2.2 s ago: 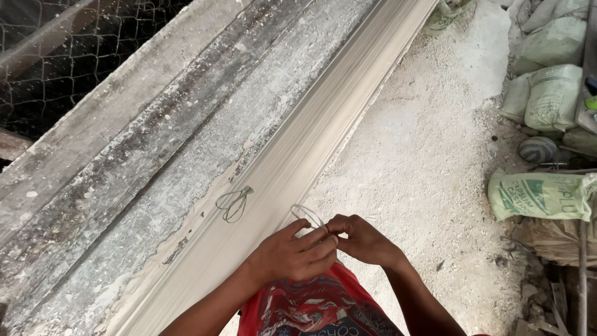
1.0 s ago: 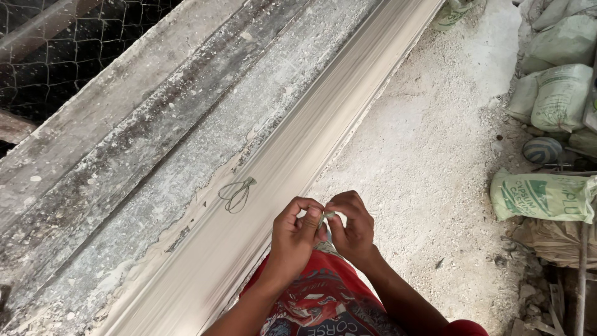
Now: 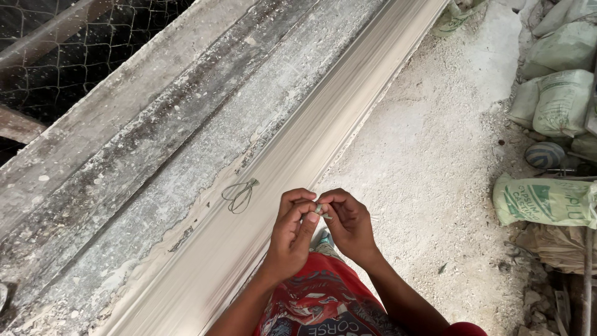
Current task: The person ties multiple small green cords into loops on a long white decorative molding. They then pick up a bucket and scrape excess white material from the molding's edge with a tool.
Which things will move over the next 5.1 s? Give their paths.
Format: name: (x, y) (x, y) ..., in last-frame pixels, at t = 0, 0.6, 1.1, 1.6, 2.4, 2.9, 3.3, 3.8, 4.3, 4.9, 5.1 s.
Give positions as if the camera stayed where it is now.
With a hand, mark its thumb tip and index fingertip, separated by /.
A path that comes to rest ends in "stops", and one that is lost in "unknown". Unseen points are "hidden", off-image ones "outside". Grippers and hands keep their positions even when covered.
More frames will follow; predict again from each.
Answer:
small pale green cord loop: (320, 209) (321, 204) (331, 215) (332, 210) (326, 219) (307, 201) (279, 192) (271, 177) (265, 203) (299, 157) (293, 161)
left hand: (314, 215)/(321, 212) (318, 211)/(321, 211) (327, 216)/(327, 215) (325, 217)/(323, 208) (313, 232)/(312, 242) (293, 220)/(303, 217) (262, 189)/(262, 181) (290, 180)/(293, 176) (245, 213)/(245, 217) (305, 167)/(306, 169) (281, 175)/(282, 180)
right hand: (323, 209)/(322, 202) (325, 214)/(324, 207) (334, 213)/(335, 209) (347, 200)/(346, 196) (337, 216)/(339, 226) (327, 185)/(316, 190) (303, 187)/(308, 183) (253, 168)/(256, 167) (272, 185)/(272, 181) (289, 147)/(292, 148) (295, 160)/(297, 159)

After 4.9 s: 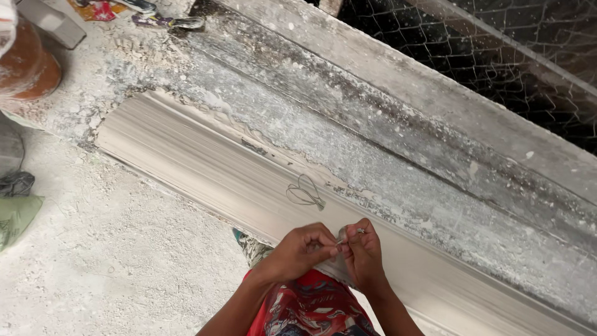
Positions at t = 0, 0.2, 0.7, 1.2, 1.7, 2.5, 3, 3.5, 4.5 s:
small pale green cord loop: (342, 242) (337, 235) (314, 204) (315, 207) (320, 202) (348, 206) (364, 208) (369, 211) (282, 222)
small green cord loop: (305, 192) (305, 192) (305, 192) (315, 203) (335, 212) (371, 218) (392, 224) (400, 230) (277, 271)
left hand: (332, 251)/(330, 253) (319, 224)/(313, 226) (296, 190)/(300, 180) (292, 191)/(296, 188) (315, 202)/(321, 195) (343, 202)/(351, 192) (366, 200)/(375, 190) (371, 204)/(381, 200) (274, 225)/(278, 211)
right hand: (352, 229)/(352, 232) (339, 237)/(340, 240) (323, 208)/(324, 210) (318, 208)/(321, 205) (321, 210)/(323, 190) (340, 209)/(340, 207) (351, 214)/(350, 206) (358, 223)/(357, 223) (294, 232)/(295, 236)

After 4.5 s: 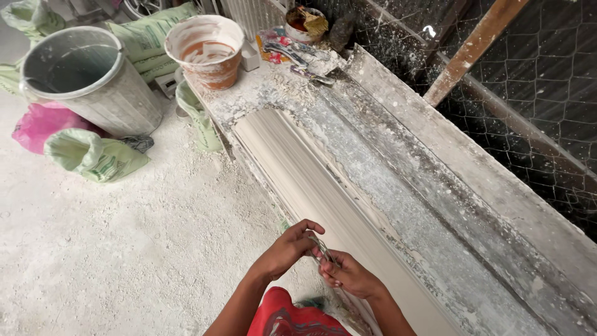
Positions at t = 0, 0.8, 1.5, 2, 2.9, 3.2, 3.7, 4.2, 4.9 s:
small pale green cord loop: (320, 246) (330, 306) outside outside hidden hidden hidden hidden hidden
small green cord loop: (320, 246) (330, 306) outside outside hidden hidden hidden hidden hidden
plaster-coated orange bucket: (206, 51) (206, 51) (206, 51) (206, 51) (206, 51) (206, 51) (206, 51) (206, 51) (206, 66)
left hand: (314, 242)/(322, 233) (325, 295)/(329, 286) (441, 318)/(440, 296) (401, 285)/(405, 267) (351, 296)/(351, 283) (291, 274)/(290, 264) (220, 233)/(220, 228) (218, 159)/(218, 157) (186, 94)/(192, 93)
right hand: (326, 262)/(324, 268) (337, 323)/(336, 333) outside outside (477, 259)/(463, 256) (340, 266)/(331, 264) (290, 225)/(283, 225) (277, 149)/(273, 150) (271, 120)/(288, 106)

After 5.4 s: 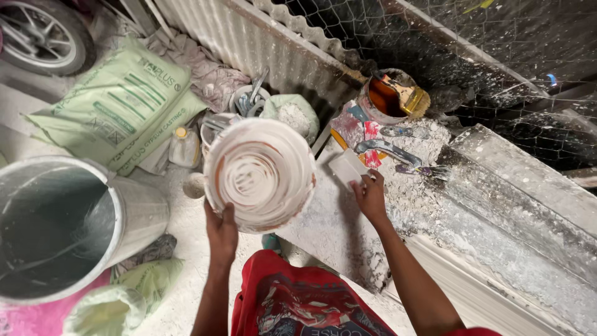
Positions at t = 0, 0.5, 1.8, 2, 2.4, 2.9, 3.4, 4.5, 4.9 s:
plaster-coated orange bucket: (258, 175) (305, 186) (291, 118) (282, 121) stops
flat white rectangular scraper: (349, 169) (297, 173) hidden hidden hidden hidden hidden hidden hidden
purple-handled putty knife: (422, 171) (422, 171) (422, 171) (422, 171) (416, 176) (334, 211) (317, 264) (366, 275) (370, 270)
left hand: (230, 203)/(214, 186) (267, 199)/(254, 176) (279, 113)/(260, 110) (361, 167)/(365, 162) (385, 181)/(393, 172) (317, 228)/(313, 224) (309, 271)/(302, 269) (346, 295)/(347, 279) (355, 294)/(352, 281)
right hand: (350, 179)/(357, 171) (302, 202)/(308, 189) (360, 277)/(360, 273) (368, 276)/(369, 272) (383, 282)/(384, 270) (371, 267)/(375, 247) (382, 263)/(382, 249) (378, 258)/(373, 253) (380, 261)/(374, 255)

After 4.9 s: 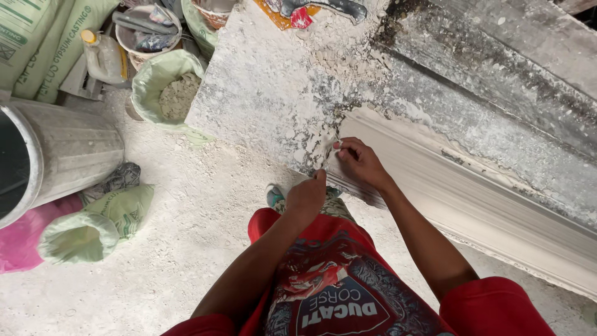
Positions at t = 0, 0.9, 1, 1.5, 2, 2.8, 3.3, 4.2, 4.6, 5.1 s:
purple-handled putty knife: (326, 161) (329, 152) (330, 151) (328, 152) (332, 149) (329, 152) (329, 149) (331, 143) (324, 150) (330, 144)
left hand: (318, 189)/(316, 177) (320, 178)/(318, 166) (323, 173)/(321, 163) (318, 171)/(319, 157) (319, 172)/(319, 161) (311, 181)/(315, 164) (314, 176)/(315, 160) (322, 159)/(320, 153) (315, 173)/(316, 157) (316, 164)/(315, 159)
right hand: (338, 151)/(333, 146) (337, 139)/(330, 137) (336, 138)/(330, 135) (335, 136)/(341, 137) (346, 137)/(346, 136) (345, 147)/(345, 142) (343, 147)/(345, 145) (344, 137)/(346, 133) (338, 145)/(344, 146) (338, 142)/(343, 145)

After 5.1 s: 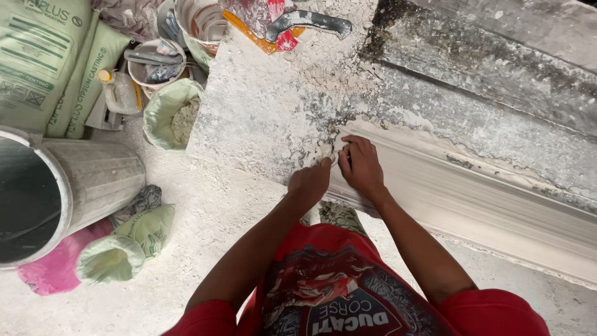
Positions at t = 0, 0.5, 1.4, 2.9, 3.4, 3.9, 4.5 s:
purple-handled putty knife: (333, 155) (332, 158) (334, 157) (323, 177) (327, 174) (333, 152) hidden
left hand: (322, 176)/(321, 170) (323, 177)/(322, 167) (323, 174)/(323, 165) (309, 182)/(314, 167) (315, 181)/(316, 172) (328, 166)/(323, 160) (332, 155)/(325, 153)
right hand: (341, 153)/(347, 155) (342, 151)/(346, 150) (345, 148)/(347, 152) (337, 171)/(339, 168) (339, 173)/(341, 170) (339, 166)/(343, 164) (331, 167)/(336, 155)

